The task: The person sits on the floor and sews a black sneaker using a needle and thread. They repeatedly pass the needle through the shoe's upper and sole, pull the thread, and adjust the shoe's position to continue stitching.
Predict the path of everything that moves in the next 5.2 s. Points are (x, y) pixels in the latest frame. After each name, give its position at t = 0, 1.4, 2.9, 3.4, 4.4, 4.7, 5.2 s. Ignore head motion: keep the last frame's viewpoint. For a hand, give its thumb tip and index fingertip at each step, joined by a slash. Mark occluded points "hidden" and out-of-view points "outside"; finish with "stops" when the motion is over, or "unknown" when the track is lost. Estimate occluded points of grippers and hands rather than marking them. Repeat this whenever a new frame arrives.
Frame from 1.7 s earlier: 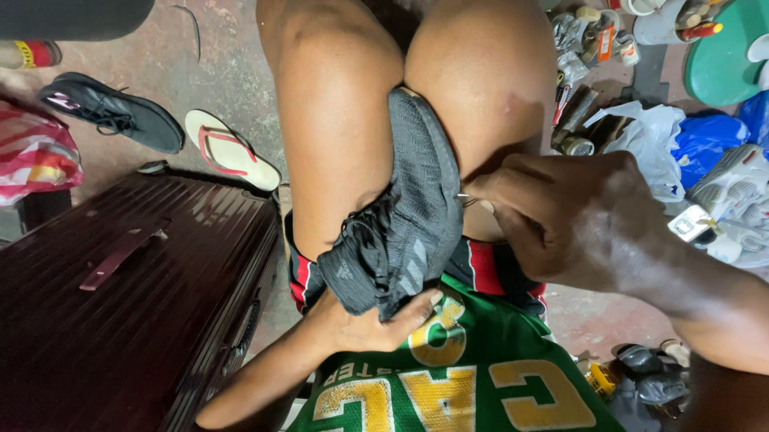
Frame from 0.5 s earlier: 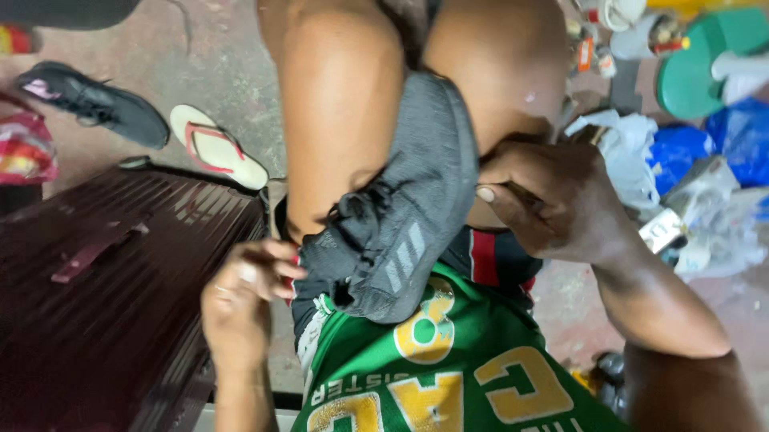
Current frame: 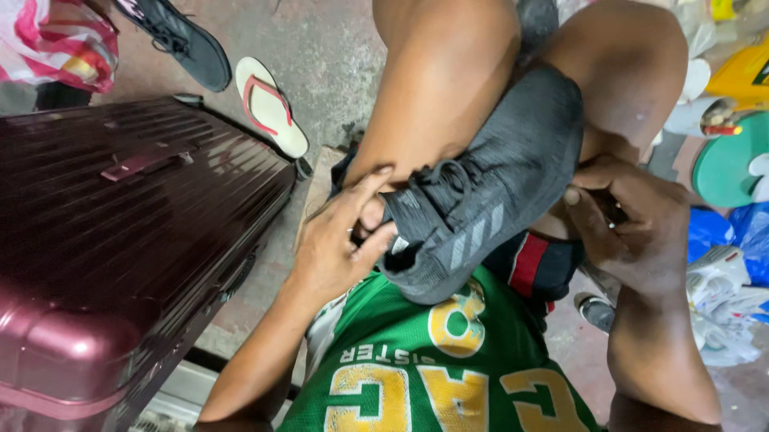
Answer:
black sneaker with gray stripes: (487, 192) (479, 198) (460, 195) (461, 195) (551, 179) (553, 171) (564, 178)
stitching awl needle: (604, 206) (624, 236) (573, 200) (566, 196) (612, 229) (615, 228) (621, 226)
black sewing thread: hidden hidden (365, 215) (366, 213) (553, 204) (572, 216) (583, 216)
left hand: (389, 229)/(380, 180) (482, 210)/(494, 187) (417, 205)/(440, 184) (422, 200)/(447, 180) (513, 241)/(520, 206) (586, 214)/(607, 195) (581, 224)/(622, 192)
right hand: (569, 187)/(568, 185) (593, 226)/(584, 210) (589, 213)/(586, 203) (548, 201)/(595, 204) (569, 235)/(623, 232) (556, 224)/(607, 219) (555, 238)/(600, 229)

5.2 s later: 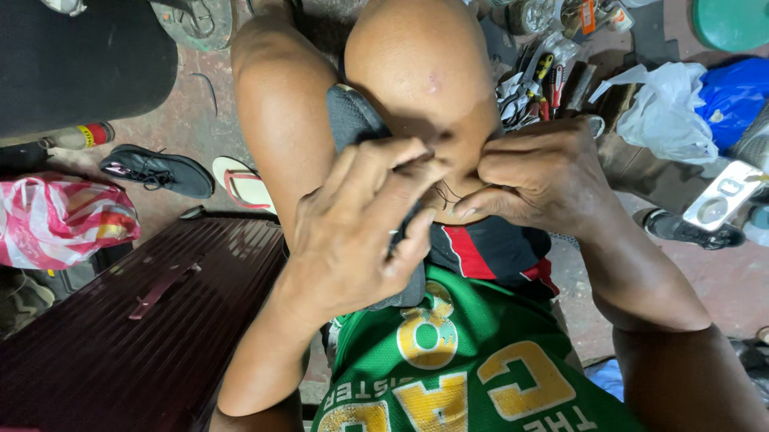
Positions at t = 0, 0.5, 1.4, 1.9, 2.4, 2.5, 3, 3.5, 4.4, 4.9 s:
black sneaker with gray stripes: (375, 186) (383, 210) (370, 186) (366, 184) (365, 187) (366, 189) (363, 204) (369, 192) (379, 188) (379, 197)
stitching awl needle: (492, 186) (479, 189) (475, 201) hidden hidden hidden (464, 188) (446, 161) (457, 163) (479, 190)
black sewing thread: (447, 196) (442, 201) (432, 211) (437, 167) (437, 211) (434, 213) (441, 172) (404, 134) (436, 131) (436, 135)
left hand: (419, 216)/(424, 176) (392, 189)/(393, 169) (430, 235)/(452, 128) (439, 231)/(419, 107) (447, 218)/(411, 96) (436, 222)/(415, 108) (286, 277)/(265, 235) (331, 271)/(316, 287) (359, 272)/(351, 268) (350, 251)/(358, 261)
right hand: (455, 218)/(500, 187) (424, 208)/(434, 166) (425, 223)/(437, 211) (467, 136)/(475, 132) (479, 192)/(472, 167) (463, 196)/(458, 171) (426, 221)/(445, 148) (404, 193)/(433, 130) (411, 186)/(431, 129) (459, 241)/(470, 124)

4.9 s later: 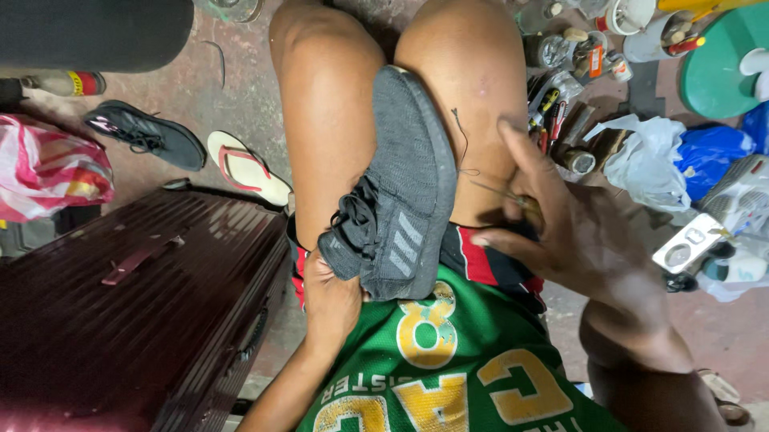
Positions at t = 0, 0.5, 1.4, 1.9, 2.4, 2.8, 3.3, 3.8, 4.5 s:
black sneaker with gray stripes: (399, 192) (393, 193) (397, 195) (406, 195) (414, 174) (355, 222) (359, 231) (354, 235) (373, 230)
stitching awl needle: (511, 197) (499, 180) (471, 187) (473, 174) (483, 187) (492, 199) (507, 217) hidden hidden
black sewing thread: (461, 142) (466, 170) (438, 197) (435, 169) (404, 190) (380, 206) (351, 226) stops
left hand: (362, 241)/(369, 253) (365, 251)/(361, 236) (378, 257)/(384, 254) (368, 274)/(376, 273) (437, 289)/(420, 209) (309, 303)/(355, 208) (283, 297)/(343, 210) (299, 328)/(356, 237) (368, 316)/(341, 279)
right hand: (482, 244)/(513, 133) (466, 184)/(476, 174) (443, 186)/(459, 181) (447, 169)/(461, 165) (499, 144)/(496, 146) (566, 148)/(533, 155) (472, 202)/(464, 170) (427, 224)/(402, 204) (468, 221)/(436, 196)

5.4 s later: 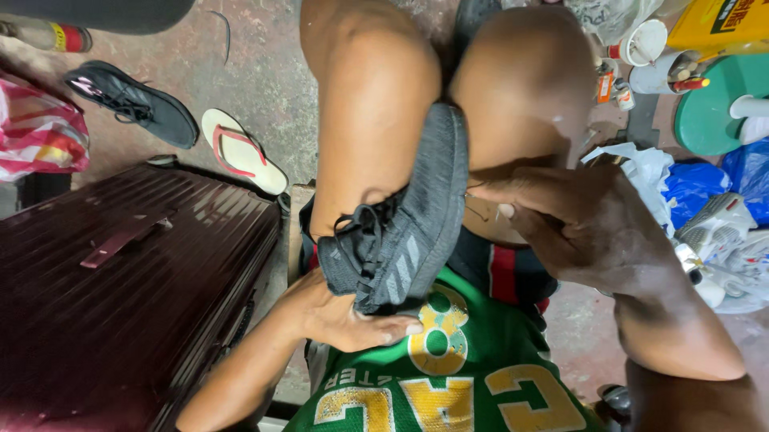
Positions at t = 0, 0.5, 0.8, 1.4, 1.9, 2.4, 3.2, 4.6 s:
black sneaker with gray stripes: (406, 222) (408, 217) (411, 222) (414, 216) (429, 225) (454, 208) (443, 223) (460, 213)
stitching awl needle: hidden (481, 197) (481, 198) hidden hidden (575, 199) hidden (568, 232)
black sewing thread: (478, 214) hidden hidden hidden hidden hidden hidden (351, 245)
left hand: (401, 336)/(408, 303) (426, 307)/(420, 240) (430, 307)/(425, 250) (423, 298)/(421, 227) (329, 281)/(335, 284) (355, 267)/(334, 220) (385, 270)/(390, 272) (457, 256)/(479, 240)
right hand: (506, 204)/(480, 187) (522, 202)/(487, 188) (516, 201)/(481, 184) (466, 180)/(471, 178) (511, 205)/(506, 187) (545, 189)/(538, 181) (536, 229)/(523, 216) (584, 236)/(573, 222)

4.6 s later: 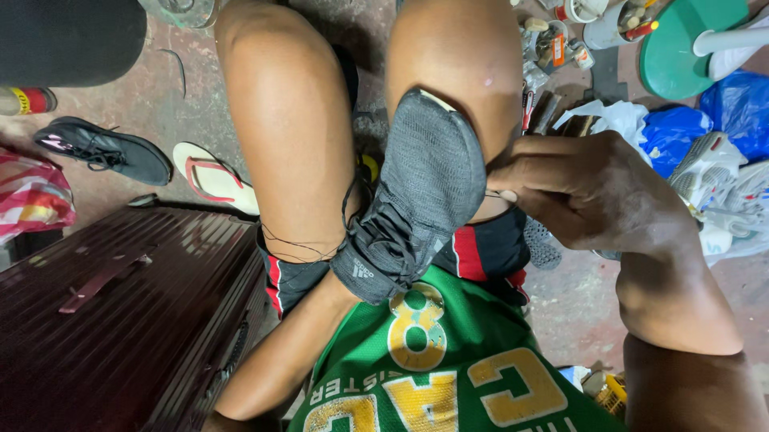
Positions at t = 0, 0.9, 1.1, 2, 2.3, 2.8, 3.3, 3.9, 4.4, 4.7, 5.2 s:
black sneaker with gray stripes: (415, 198) (413, 207) (405, 194) (394, 197) (389, 197) (395, 190) (408, 172) (398, 171) (394, 165) stops
stitching awl needle: (495, 193) (474, 202) (474, 195) (473, 170) (495, 175) (535, 183) (535, 191) (535, 201) (534, 183) (506, 193) (503, 158)
black sewing thread: (300, 246) (302, 247) (295, 241) (292, 238) (473, 175) (476, 173) (475, 181) (474, 192) (468, 217) (460, 219) (464, 207)
left hand: (414, 240)/(434, 221) (417, 231)/(435, 205) (407, 229)/(424, 200) (387, 202)/(403, 175) (382, 235)/(398, 205) (303, 240)/(284, 215) (465, 193)/(470, 178) (439, 215)/(485, 151) (481, 231)/(487, 119) (472, 226)/(476, 135) (466, 231)/(460, 148)
right hand: (513, 194)/(496, 182) (494, 194)/(482, 197) (475, 185)/(468, 178) (462, 187)/(517, 171) (483, 176)/(544, 159) (494, 204)/(547, 179) (486, 274)/(487, 201) (485, 205)/(493, 196) (480, 183)/(485, 176) (459, 201)/(456, 181) (464, 165)/(466, 161)

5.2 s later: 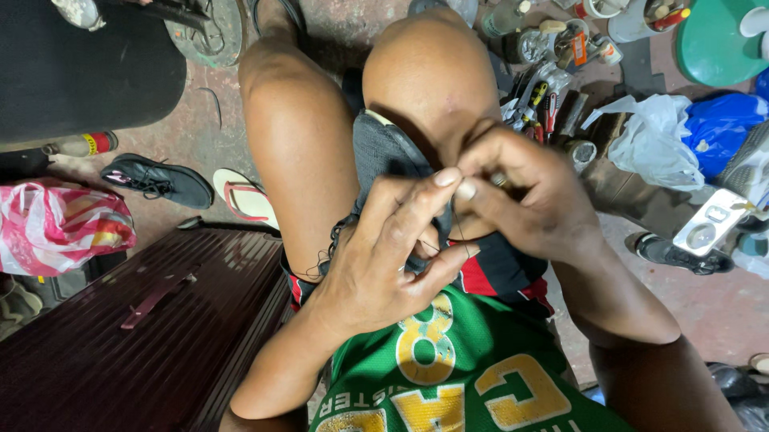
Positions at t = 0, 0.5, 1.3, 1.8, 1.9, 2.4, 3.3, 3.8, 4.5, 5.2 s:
black sneaker with gray stripes: (387, 192) (389, 193) (401, 209) (399, 202) (406, 202) (410, 187) (396, 202) stops
stitching awl needle: (497, 179) (497, 187) (496, 200) (479, 182) (484, 181) (486, 178) (504, 203) (485, 194) (503, 185) (473, 193)
black sewing thread: (459, 230) (460, 236) (476, 182) (477, 157) (484, 154) (457, 142) (470, 160) (453, 190) (456, 182) (443, 211)
left hand: (465, 252)/(441, 179) (468, 245)/(444, 155) (359, 294)/(323, 247) (304, 314)/(293, 350) (298, 327)/(289, 359) (358, 295)/(349, 275) (372, 261)/(382, 258) (370, 261)/(376, 258) (371, 275)/(368, 272) (371, 279)/(369, 291)
right hand: (460, 187)/(461, 183) (544, 169)/(540, 152) (447, 238)/(478, 167) (423, 203)/(453, 152) (426, 201)/(456, 153) (429, 196)/(463, 151) (483, 248)/(494, 136) (456, 196)/(458, 188) (462, 175)/(463, 161) (444, 206)/(445, 203)

